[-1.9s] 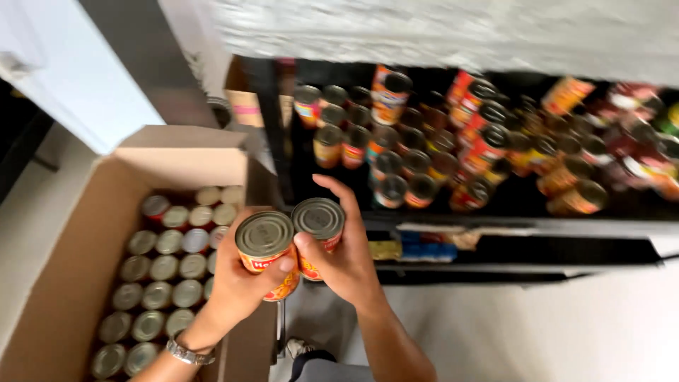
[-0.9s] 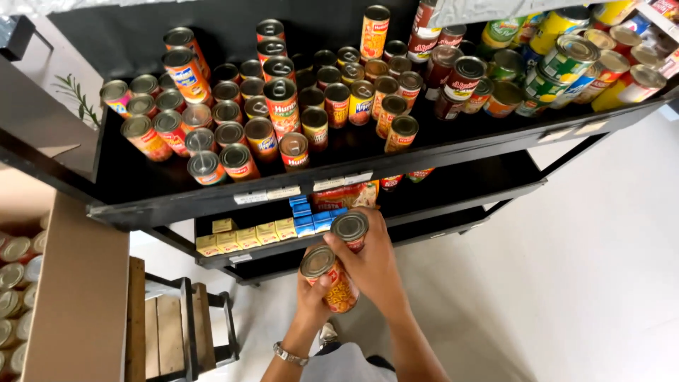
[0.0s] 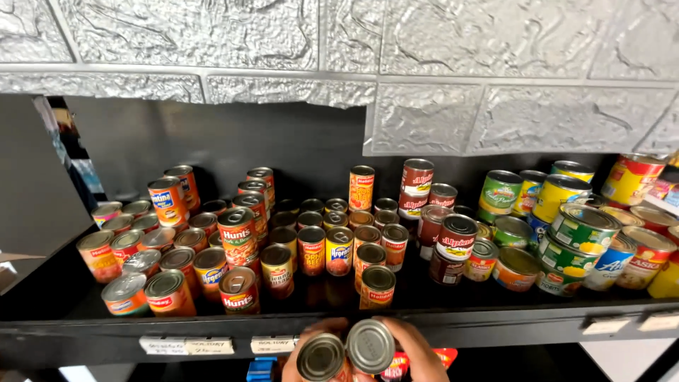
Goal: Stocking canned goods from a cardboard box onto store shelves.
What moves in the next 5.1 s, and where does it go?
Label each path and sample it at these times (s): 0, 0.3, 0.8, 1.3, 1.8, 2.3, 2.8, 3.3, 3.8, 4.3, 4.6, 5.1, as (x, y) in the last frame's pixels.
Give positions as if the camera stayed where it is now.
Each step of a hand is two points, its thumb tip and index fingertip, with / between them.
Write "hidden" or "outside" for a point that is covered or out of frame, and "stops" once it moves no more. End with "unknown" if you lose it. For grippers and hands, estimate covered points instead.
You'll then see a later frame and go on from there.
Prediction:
orange Holiday can: (369, 352) (399, 253) (374, 195) (373, 192) stops
orange Holiday can: (323, 362) (325, 288) (334, 235) (341, 237) (336, 235) (366, 204) (374, 208) (377, 217) stops
left hand: (337, 362)/(335, 328) (348, 283)/(324, 249) (341, 222)/(332, 208) (351, 225)/(341, 210) (345, 219)/(330, 207) (364, 206)/(357, 180) (372, 211)/(359, 196) outside/(183, 379) unknown
right hand: (367, 372)/(378, 320) (397, 267)/(410, 224) (372, 193)/(383, 180) (370, 194)/(381, 175) (370, 201)/(380, 180) (367, 218)/(377, 193) (375, 223)/(387, 199) (361, 365)/(356, 346) outside outside outside outside/(2, 317)

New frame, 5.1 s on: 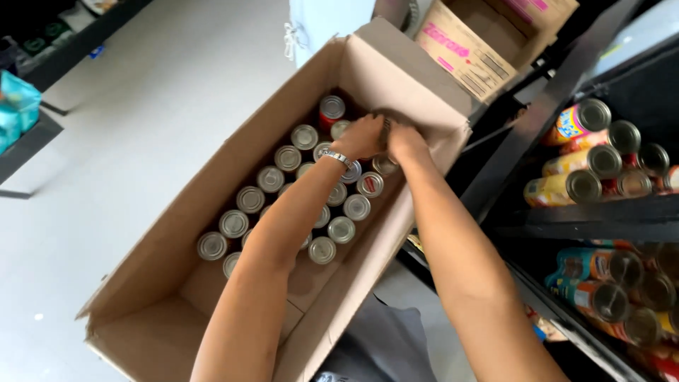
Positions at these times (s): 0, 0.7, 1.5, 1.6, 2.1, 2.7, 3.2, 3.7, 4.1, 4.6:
pink and red Bingo can: hidden (379, 114) (384, 179) (421, 235) outside outside outside outside outside outside
yellow Vienna sausage can: hidden hidden (450, 213) (483, 261) outside outside outside outside outside outside
left hand: (384, 149)/(381, 124) (383, 133)/(365, 91) (384, 152)/(409, 145) (434, 227)/(452, 195) outside outside outside outside outside outside
right hand: (396, 152)/(395, 132) (390, 142)/(406, 141) (496, 208)/(468, 154) (550, 249)/(492, 189) outside outside outside outside outside outside

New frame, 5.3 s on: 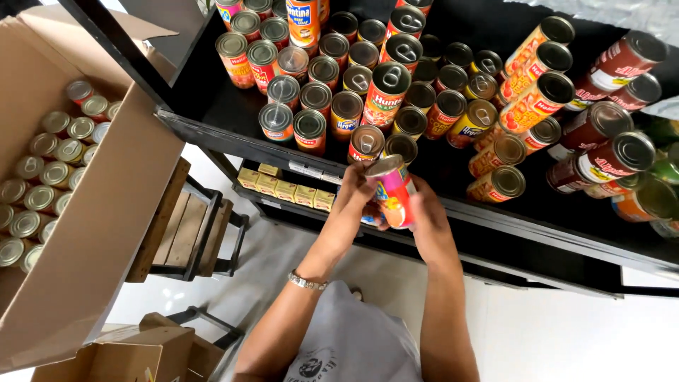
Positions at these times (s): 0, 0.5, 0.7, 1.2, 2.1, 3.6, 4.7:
pink and red Bingo can: (393, 192) (395, 209) (388, 217) (376, 206) (416, 195) (351, 227) (208, 216)
left hand: (367, 176)/(375, 167) (393, 215)/(386, 175) (388, 220)/(382, 182) (343, 204)/(334, 181) (373, 202)/(377, 190) (344, 243)/(342, 214) (130, 261)/(140, 227)
right hand: (408, 197)/(400, 178) (418, 194)/(410, 180) (386, 235)/(401, 179) (375, 220)/(391, 166) (426, 198)/(438, 175) (356, 234)/(374, 190) (221, 211)/(222, 188)

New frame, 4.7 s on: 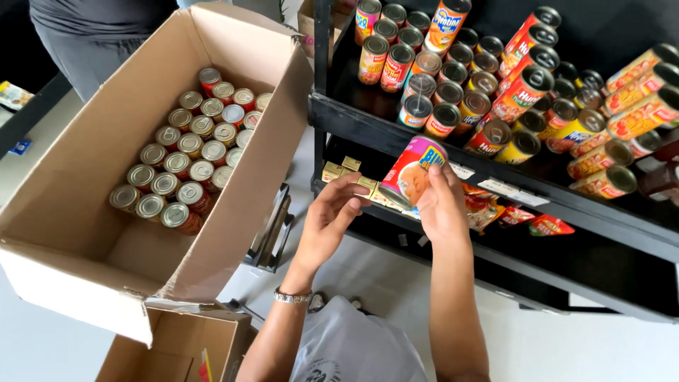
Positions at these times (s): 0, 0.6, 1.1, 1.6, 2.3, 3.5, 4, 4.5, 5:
pink and red Bingo can: (413, 172) (390, 130) (384, 67) outside (368, 3) hidden (348, 18) (348, 18) hidden
red Hunt's baked beans can: hidden hidden hidden hidden hidden (244, 94) (244, 94) (242, 87) (284, 86)
yellow-orange Holiday sausage can: hidden hidden hidden hidden hidden (227, 80) (249, 86) (253, 85) (301, 79)
left hand: (357, 200)/(359, 175) (386, 161)/(366, 121) (380, 88)/(363, 53) (378, 3)/outside (371, 16)/(363, 7) (154, 129)/(152, 118) (215, 81)/(214, 69) (239, 94)/(232, 75) (281, 58)/(300, 60)
right hand: (436, 165)/(427, 149) (396, 133)/(410, 90) (376, 77)/(391, 24) outside (366, 15)/outside (240, 107)/(238, 95) (248, 92)/(245, 70) (258, 94)/(260, 83) (310, 74)/(320, 59)

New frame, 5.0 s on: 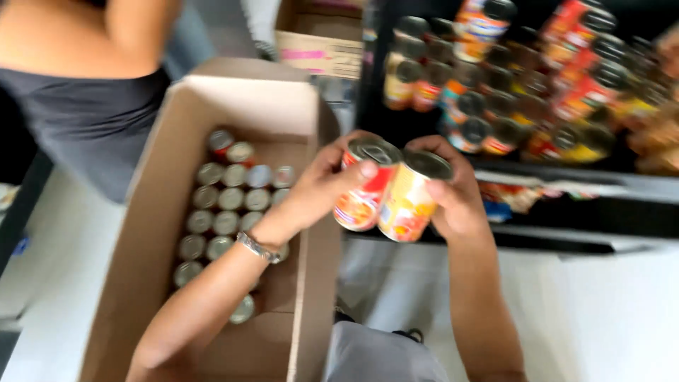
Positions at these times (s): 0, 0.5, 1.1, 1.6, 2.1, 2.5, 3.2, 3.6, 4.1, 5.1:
red Hunt's baked beans can: (364, 184) outside outside outside outside outside outside outside outside (666, 164)
yellow-orange Holiday sausage can: (413, 196) outside outside outside outside outside outside outside outside (644, 201)
left hand: (371, 169)/(381, 154) outside outside outside outside outside outside outside outside (644, 206)/(601, 162)
right hand: (424, 187)/(411, 151) outside outside outside outside outside outside outside outside outside

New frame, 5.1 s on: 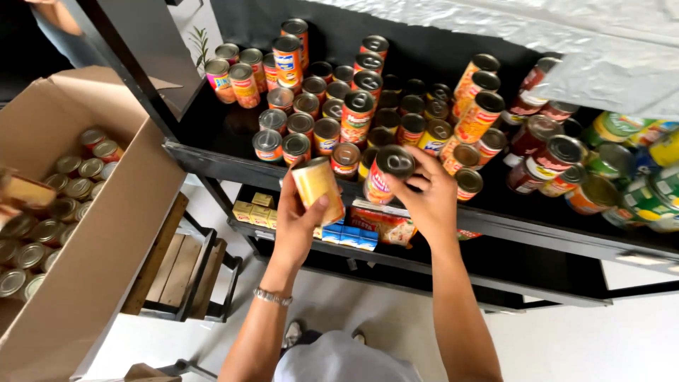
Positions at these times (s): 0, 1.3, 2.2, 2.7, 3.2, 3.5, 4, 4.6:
red Hunt's baked beans can: (387, 175) (348, 146) stops
yellow-orange Holiday sausage can: (318, 192) (422, 242) outside (564, 325) (579, 352) (589, 377) (507, 362) (418, 243)
left hand: (324, 198)/(308, 161) (418, 284)/(415, 207) outside/(653, 369) (532, 348)/(531, 286) outside/(557, 347) outside/(562, 375) outside/(476, 335) (411, 259)/(403, 225)
right hand: (386, 178)/(402, 148) (437, 243)/(446, 216) outside (600, 337)/(575, 286) (623, 356)/(557, 303) (637, 381)/(561, 321) (520, 374)/(499, 302) (419, 264)/(429, 220)

